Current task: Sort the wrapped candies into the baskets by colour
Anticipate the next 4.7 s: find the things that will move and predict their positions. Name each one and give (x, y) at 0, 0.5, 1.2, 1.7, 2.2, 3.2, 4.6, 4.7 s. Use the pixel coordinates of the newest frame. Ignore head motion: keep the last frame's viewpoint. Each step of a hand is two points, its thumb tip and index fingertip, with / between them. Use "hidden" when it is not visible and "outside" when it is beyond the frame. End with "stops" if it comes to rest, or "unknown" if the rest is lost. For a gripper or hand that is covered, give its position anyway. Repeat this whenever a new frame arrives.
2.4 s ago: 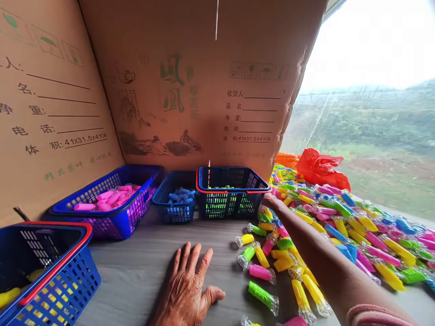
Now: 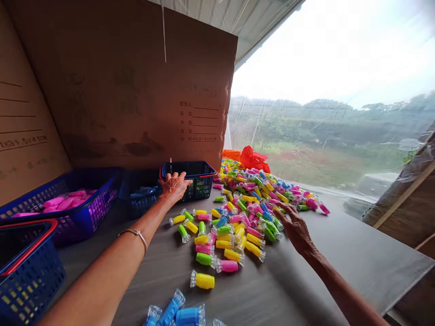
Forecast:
green wrapped candy: (184, 233) (184, 233) (173, 236) (164, 238) (160, 238) hidden hidden hidden
green wrapped candy: hidden hidden hidden hidden hidden (161, 239) (178, 177) hidden
left hand: (190, 181)/(186, 176) (162, 211)/(164, 197) (185, 260)/(190, 257) (175, 270)/(181, 273) (159, 235)/(158, 239) (165, 192)/(167, 193) (177, 160)/(178, 157) (178, 192)/(179, 194)
right hand: (273, 210)/(270, 204) (254, 232)/(251, 222) (216, 236)/(211, 226) (193, 243)/(192, 245) (197, 168)/(197, 160) (201, 194)/(196, 195) (212, 206)/(208, 203) (210, 207)/(207, 204)

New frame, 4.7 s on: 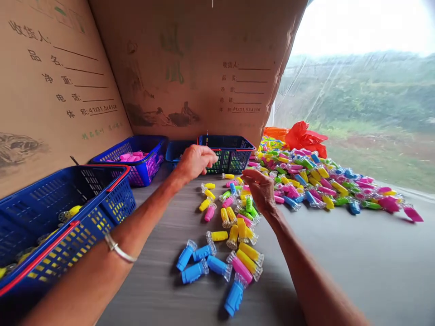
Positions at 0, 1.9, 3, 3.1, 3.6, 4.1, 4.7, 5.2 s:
yellow wrapped candy: (210, 195) (210, 195) (169, 173) (137, 171) (110, 182) (59, 205) (183, 226) (202, 238)
right hand: (244, 178)/(240, 175) (188, 184)/(182, 182) (164, 174)/(166, 170) (136, 173)/(133, 169) (146, 207)/(152, 202) unknown

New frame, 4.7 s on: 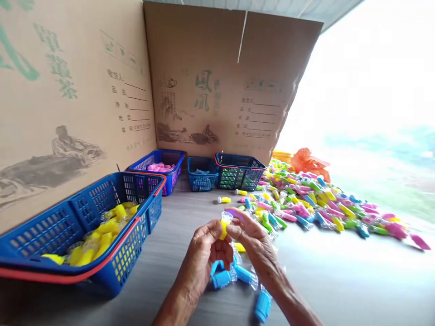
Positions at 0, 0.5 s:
yellow wrapped candy: (224, 228) (241, 239)
left hand: (226, 224)/(230, 234) (251, 243)/(253, 243)
right hand: (227, 223)/(225, 210) (245, 243)/(241, 229)

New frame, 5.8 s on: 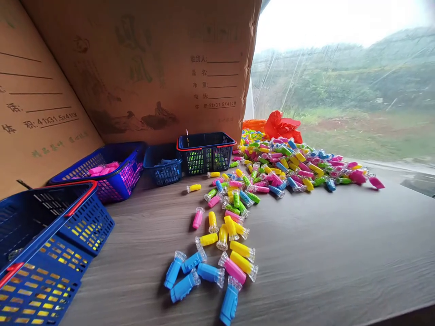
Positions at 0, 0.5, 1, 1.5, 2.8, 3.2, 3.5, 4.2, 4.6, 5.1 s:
green wrapped candy: (211, 194) (211, 194) (200, 191) (188, 189) (177, 189) (188, 166) (187, 133) hidden hidden hidden
green wrapped candy: hidden hidden hidden hidden (253, 194) (253, 194) (252, 195) (230, 132) hidden hidden

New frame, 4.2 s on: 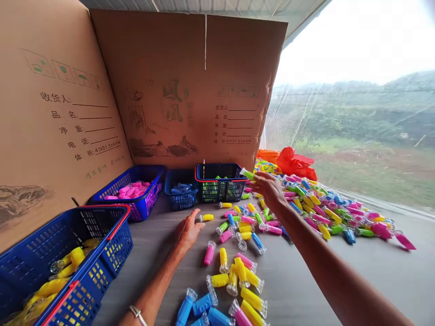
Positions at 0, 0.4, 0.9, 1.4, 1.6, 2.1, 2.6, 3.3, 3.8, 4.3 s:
green wrapped candy: (223, 227) (223, 227) (226, 227) (209, 186) (210, 161) hidden hidden hidden hidden hidden
pink wrapped candy: (209, 254) (209, 254) (209, 254) (209, 254) (209, 254) (209, 254) (211, 253) (201, 238) (159, 204) (134, 183)
yellow wrapped candy: (241, 271) (241, 271) (241, 271) (241, 271) (241, 271) (241, 271) (241, 271) (237, 269) (245, 264) (255, 257)
left hand: (201, 224)/(199, 212) (208, 222)/(206, 213) (223, 235)/(222, 236) (211, 195)/(209, 193) (210, 164)/(206, 164) (196, 245)/(196, 253) (212, 258)/(208, 262) (204, 240)/(204, 244) (161, 200)/(166, 203) (138, 180)/(145, 183)
right hand: (253, 176)/(254, 176) (253, 203)/(250, 202) (262, 224)/(258, 218) (249, 181)/(247, 181) (275, 231)/(271, 230) (278, 250)/(275, 245) (251, 265)/(244, 257) (246, 271)/(232, 257) unknown

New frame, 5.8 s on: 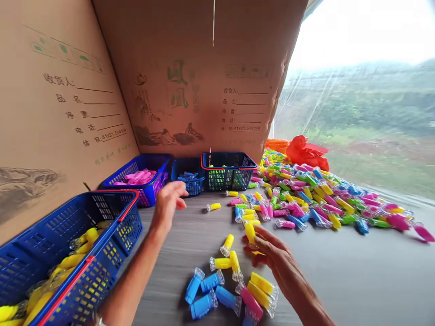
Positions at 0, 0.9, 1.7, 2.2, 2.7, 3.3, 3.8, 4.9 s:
yellow wrapped candy: (214, 206) (210, 207) (168, 209) hidden hidden hidden hidden hidden
yellow wrapped candy: (228, 244) (228, 244) (162, 236) (88, 228) hidden hidden hidden hidden
yellow wrapped candy: (222, 264) (222, 264) (222, 264) (222, 264) (222, 264) (220, 251) (9, 288) hidden
left hand: (183, 186)/(184, 186) (139, 234)/(141, 226) unknown
right hand: (253, 234)/(246, 227) (217, 214)/(207, 208) (164, 211)/(163, 208) (238, 201)/(234, 198) (265, 255)/(258, 251) (271, 255)/(266, 248) unknown

